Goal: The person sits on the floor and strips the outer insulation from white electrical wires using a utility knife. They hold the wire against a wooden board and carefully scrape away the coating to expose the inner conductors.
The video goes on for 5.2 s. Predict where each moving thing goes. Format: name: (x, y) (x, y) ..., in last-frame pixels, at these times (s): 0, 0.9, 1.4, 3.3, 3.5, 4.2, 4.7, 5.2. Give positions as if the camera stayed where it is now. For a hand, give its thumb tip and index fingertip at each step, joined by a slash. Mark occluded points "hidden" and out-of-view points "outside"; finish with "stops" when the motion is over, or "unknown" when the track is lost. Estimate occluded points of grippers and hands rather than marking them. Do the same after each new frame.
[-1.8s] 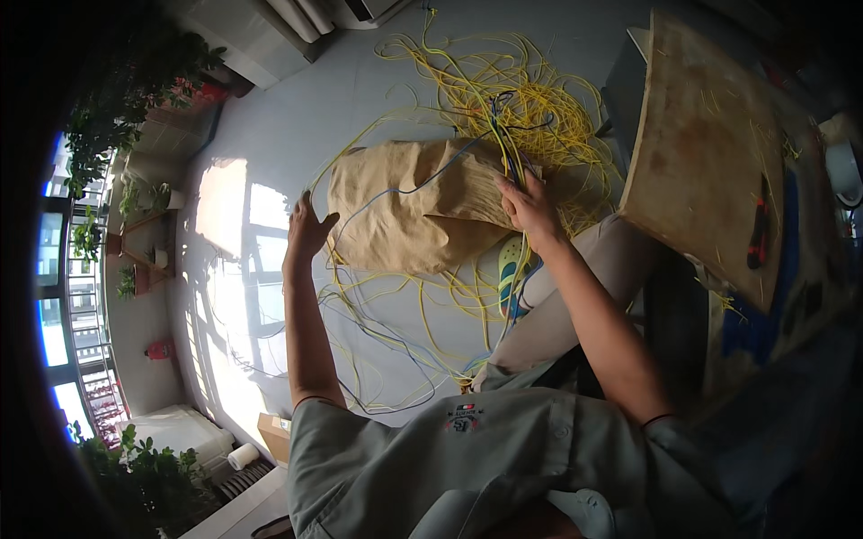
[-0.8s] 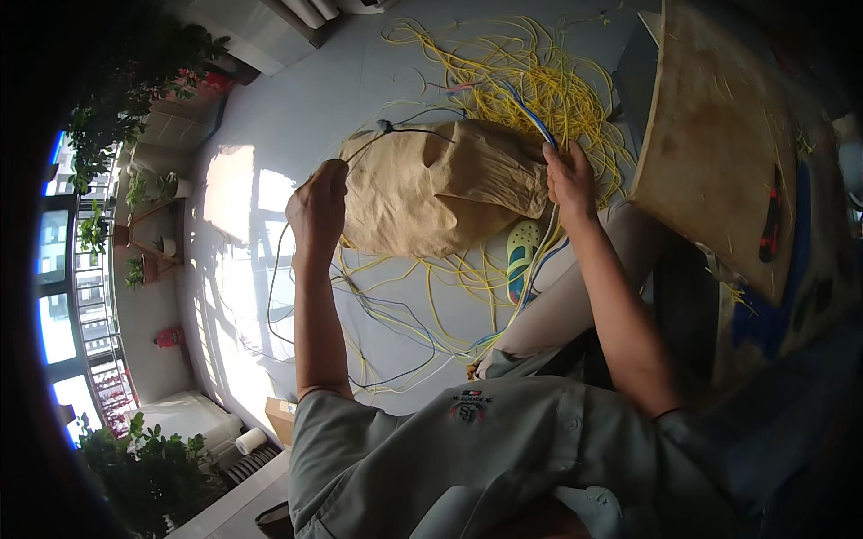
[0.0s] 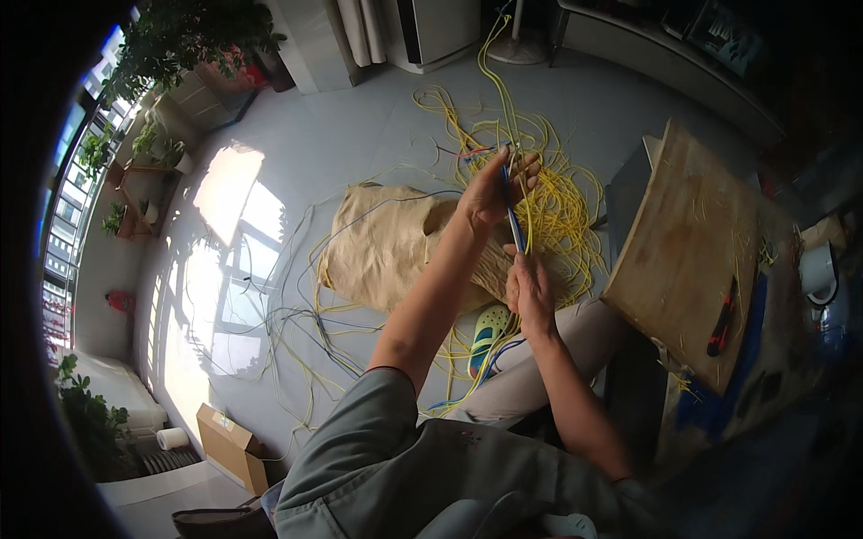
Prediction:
bundle of colored wires: (519, 236) (495, 195) (526, 209) (471, 269) (489, 283) (467, 371) (433, 337) (528, 57)
white electrical wire: hidden hidden hidden (432, 381) (445, 355) (478, 383) (389, 359) (424, 304)
left hand: (502, 149)/(525, 154) (516, 130)/(532, 127) (507, 186)/(537, 180) (526, 64)/(529, 70) (456, 86)/(463, 83) (396, 377)/(413, 387) (288, 301)/(298, 296) (129, 153)/(132, 148)
right hand: (523, 253)/(506, 249) (589, 145)/(557, 142) (667, 82)/(633, 60) (464, 251)/(447, 232) (482, 226)/(460, 234) (662, 215)/(590, 181) (672, 292)/(640, 298) unknown

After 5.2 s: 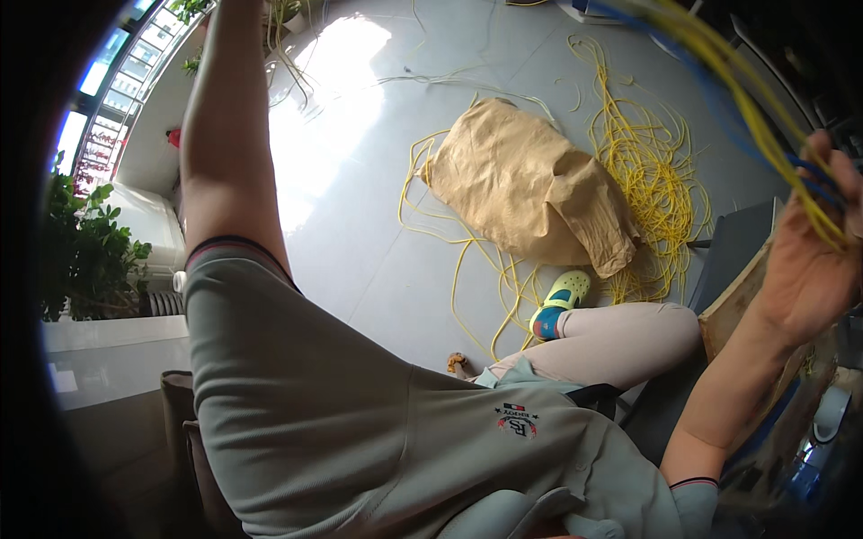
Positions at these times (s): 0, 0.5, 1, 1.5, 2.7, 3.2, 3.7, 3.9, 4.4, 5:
bundle of colored wires: (715, 67) (572, 222) (686, 229) (706, 261) (628, 275) (637, 268) (602, 251) (505, 246) stops
white electrical wire: (548, 245) (571, 218) hidden hidden (595, 272) (600, 248) (543, 255) (538, 256) (551, 267) (548, 254)
left hand: outside (439, 153)/(435, 157) (691, 214)/(694, 190) (677, 252)/(682, 237) (555, 287)/(558, 280) (559, 267)/(562, 248) (610, 280)/(624, 266) (611, 284)/(622, 269) (544, 286)/(545, 266) (494, 241)/(490, 242)

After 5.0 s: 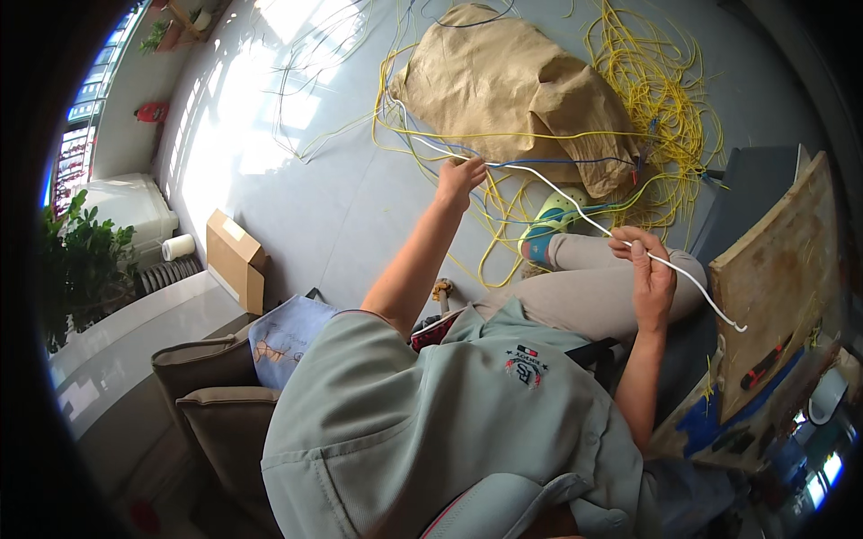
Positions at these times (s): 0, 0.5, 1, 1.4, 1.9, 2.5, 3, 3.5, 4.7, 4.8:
white electrical wire: (533, 172) (542, 184) (500, 146) (503, 119) (507, 187) (486, 160) (466, 155) (445, 167) (293, 67) (294, 86)
left hand: (476, 157)/(473, 158) (569, 161)/(562, 169) (551, 165)/(555, 172) (492, 113)/(513, 113) (540, 196)/(554, 210) (416, 145)/(422, 147) (383, 126)/(378, 133) (376, 112)/(379, 113) unknown
right hand: (642, 240)/(627, 229) (643, 220)/(630, 215) (627, 179)/(609, 164) (626, 199)/(611, 194) (611, 215)/(594, 206) (686, 235)/(667, 218) (755, 248)/(737, 224) (757, 229)/(741, 209) (362, 67)/(377, 30) (391, 27)/(395, 16)

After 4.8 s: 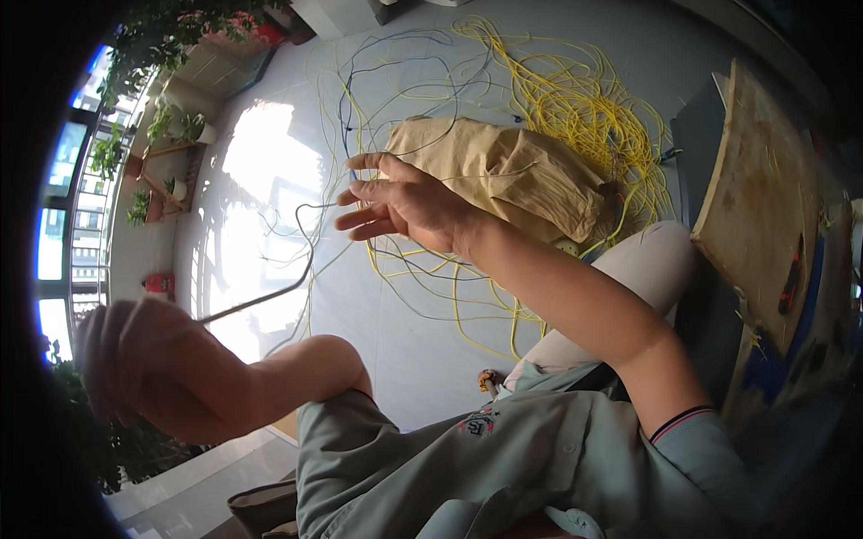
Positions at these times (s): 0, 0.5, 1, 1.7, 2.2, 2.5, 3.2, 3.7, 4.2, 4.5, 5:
white electrical wire: (307, 263) (139, 151) (195, 204) (342, 219) (563, 190) (624, 231) (645, 320) (724, 280) (713, 325) (710, 284) (704, 218)
left hand: (100, 368)/(121, 421) (280, 208)/(218, 178) (121, 167)/(122, 163) (375, 139)/(409, 96) (691, 291)/(695, 244) (612, 246)/(617, 224) (622, 330)/(621, 318) (603, 300)/(598, 306) (600, 364)/(608, 357) (528, 315)/(538, 308) (500, 280)/(509, 270)
right hand: (351, 190)/(349, 175) (254, 163)/(243, 162) (523, 19)/(499, 6) (645, 188)/(637, 149) (747, 177)/(717, 165) (776, 229)/(750, 218) (814, 251)/(798, 256) (838, 273)/(823, 246) (825, 255)/(815, 239) (846, 278)/(833, 247) unknown

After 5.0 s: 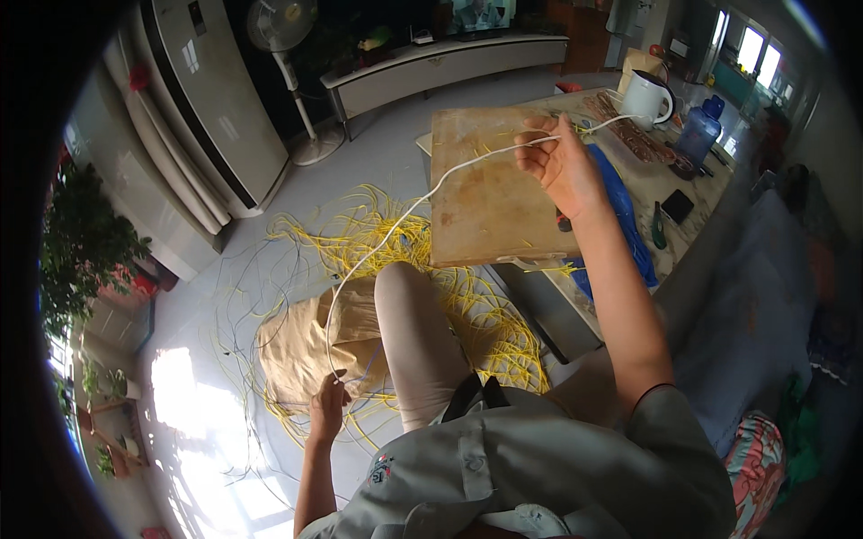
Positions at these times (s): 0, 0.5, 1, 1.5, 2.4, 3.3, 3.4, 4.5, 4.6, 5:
white electrical wire: (371, 253) (440, 265) (476, 242) (468, 276) (496, 243) (507, 286) (506, 287) (503, 276) (501, 277) (485, 268)
left hand: (339, 385)/(345, 376) (354, 361)/(356, 337) (419, 294)/(436, 298) (419, 342)/(432, 339) (447, 287)/(458, 258) (458, 342)/(475, 313) (457, 343)/(474, 314) (454, 327)/(468, 312) (451, 332)/(468, 310) (445, 324)/(456, 308)
right hand: (567, 116)/(529, 126) (617, 102)/(596, 124) (588, 143)/(575, 160) (567, 153)/(547, 155) (590, 179)/(569, 180) (569, 185)/(562, 195) (565, 186)/(559, 196) (560, 194)/(559, 205) (555, 190)/(554, 200) (534, 178)/(535, 189)

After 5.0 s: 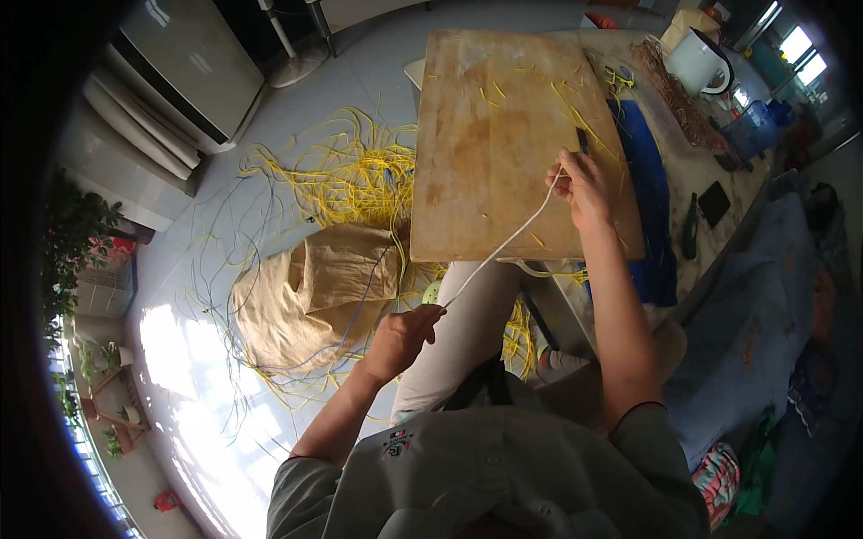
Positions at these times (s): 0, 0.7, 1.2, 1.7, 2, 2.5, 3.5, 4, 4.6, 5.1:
white electrical wire: (481, 265) (473, 252) (483, 257) (475, 218) (468, 209) (470, 216) (450, 243) (487, 251) (476, 236) (488, 273)
red and black utility knife: (584, 148) (584, 148) (584, 148) (584, 148) (587, 181) (595, 219) (649, 270) (657, 257) (599, 277) (513, 282)
wooden board: (512, 146) (512, 146) (512, 146) (512, 146) (512, 146) (512, 146) (521, 184) (527, 174) (526, 189) (526, 189)
left hand: (428, 329)/(441, 311) (430, 292)/(413, 308) (442, 306)/(438, 311) (437, 291)/(448, 296) (443, 278)/(454, 283) (451, 270)/(460, 271) (419, 299)/(424, 312) (445, 299)/(451, 316) (452, 306)/(462, 312) (469, 326)/(472, 327)
right hand: (562, 149)/(561, 161) (567, 138)/(566, 150) (575, 146)/(574, 157) (579, 171)/(592, 161) (575, 190)/(592, 166) (614, 212)/(586, 204) (632, 282)/(644, 276) (647, 276)/(657, 271) (591, 291)/(601, 263) (536, 290)/(527, 264)

